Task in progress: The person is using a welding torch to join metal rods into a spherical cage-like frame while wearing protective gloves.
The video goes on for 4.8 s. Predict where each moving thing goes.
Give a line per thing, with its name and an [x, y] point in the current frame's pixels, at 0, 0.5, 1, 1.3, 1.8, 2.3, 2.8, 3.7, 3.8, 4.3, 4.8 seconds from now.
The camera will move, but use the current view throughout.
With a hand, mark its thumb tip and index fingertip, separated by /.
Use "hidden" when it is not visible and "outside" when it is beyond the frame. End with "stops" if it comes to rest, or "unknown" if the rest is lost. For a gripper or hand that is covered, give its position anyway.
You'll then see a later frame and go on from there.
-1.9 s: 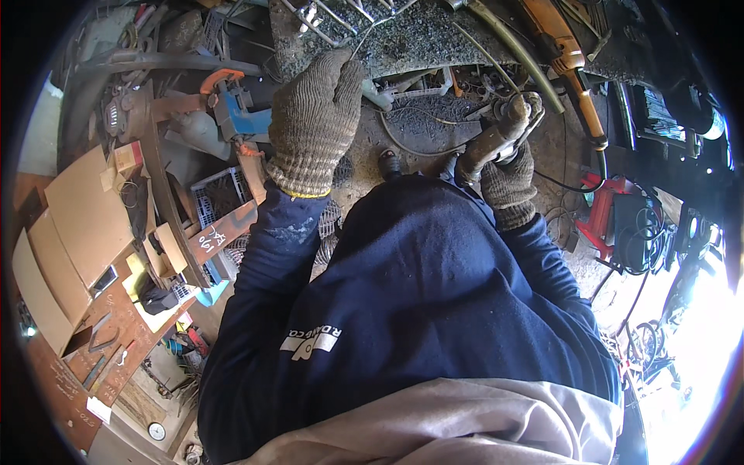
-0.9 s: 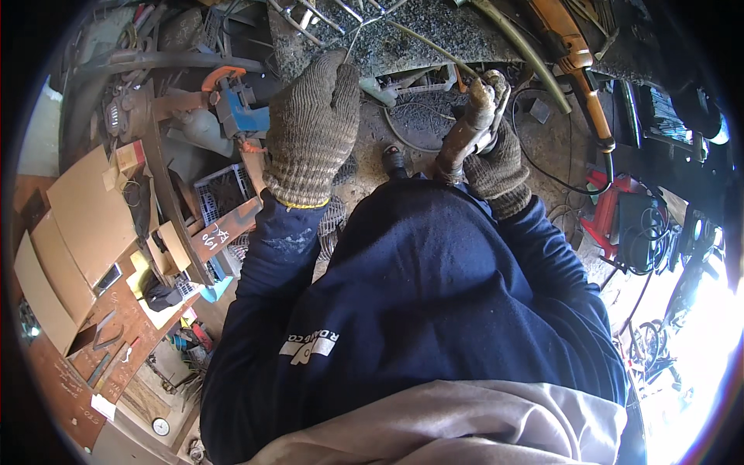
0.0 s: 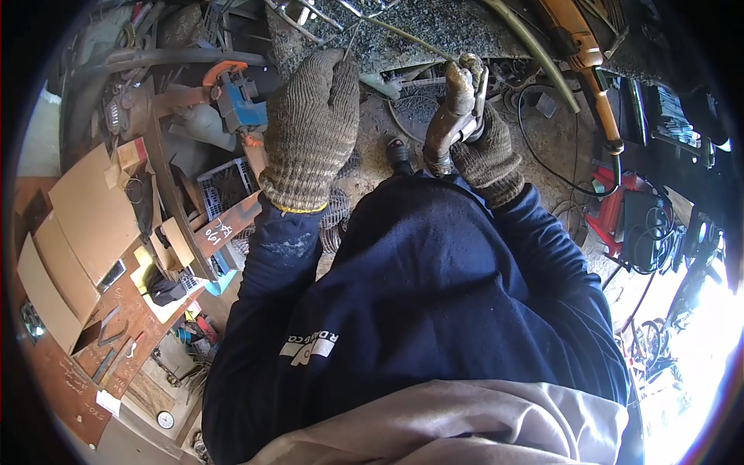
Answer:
welding electrode holder with electrode: [457, 115] [455, 114] [457, 113] [452, 112] [478, 106] [458, 104] [465, 99] [461, 109] [463, 108] [491, 119] [463, 117]
left hand: [352, 74]/[342, 59] [336, 103]/[342, 65] [350, 76]/[340, 61] [348, 74]/[338, 59] [337, 86]/[340, 62] [355, 71]/[343, 58] [351, 72]/[339, 61] [340, 87]/[342, 56] [349, 75]/[342, 59] [352, 67]/[342, 57] [350, 67]/[338, 59]
right hand: [436, 135]/[442, 104] [432, 135]/[444, 94] [435, 138]/[447, 99] [436, 139]/[448, 96] [470, 132]/[484, 106] [472, 128]/[485, 109] [459, 128]/[469, 111] [471, 133]/[484, 110] [472, 132]/[484, 107] [473, 141]/[488, 114] [446, 143]/[459, 106]

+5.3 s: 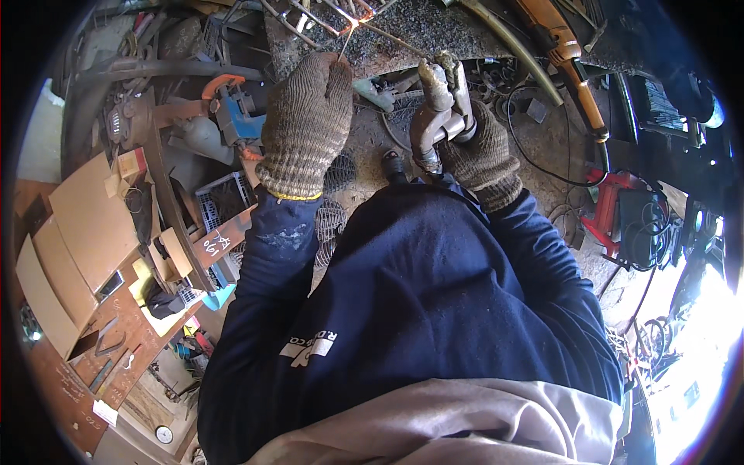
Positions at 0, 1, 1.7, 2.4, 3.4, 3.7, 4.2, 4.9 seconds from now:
welding electrode holder with electrode: [441, 112] [431, 117] [456, 114] [439, 110] [466, 114] [447, 115] [465, 116] [489, 120]
thin metal filler rod: [345, 44] [345, 46] [346, 45] [347, 45] [351, 46] [349, 46] [345, 56] [339, 71]
left hand: [347, 68]/[338, 66] [343, 82]/[338, 64] [344, 84]/[338, 62] [349, 73]/[338, 63] [348, 67]/[338, 59] [349, 66]/[340, 60] [345, 68]/[336, 61] [340, 94]/[333, 79]
right hand: [425, 137]/[440, 105] [420, 133]/[430, 89] [438, 137]/[447, 103] [431, 136]/[442, 100] [442, 133]/[453, 102] [431, 139]/[442, 101] [421, 121]/[417, 98] [457, 135]/[479, 105]

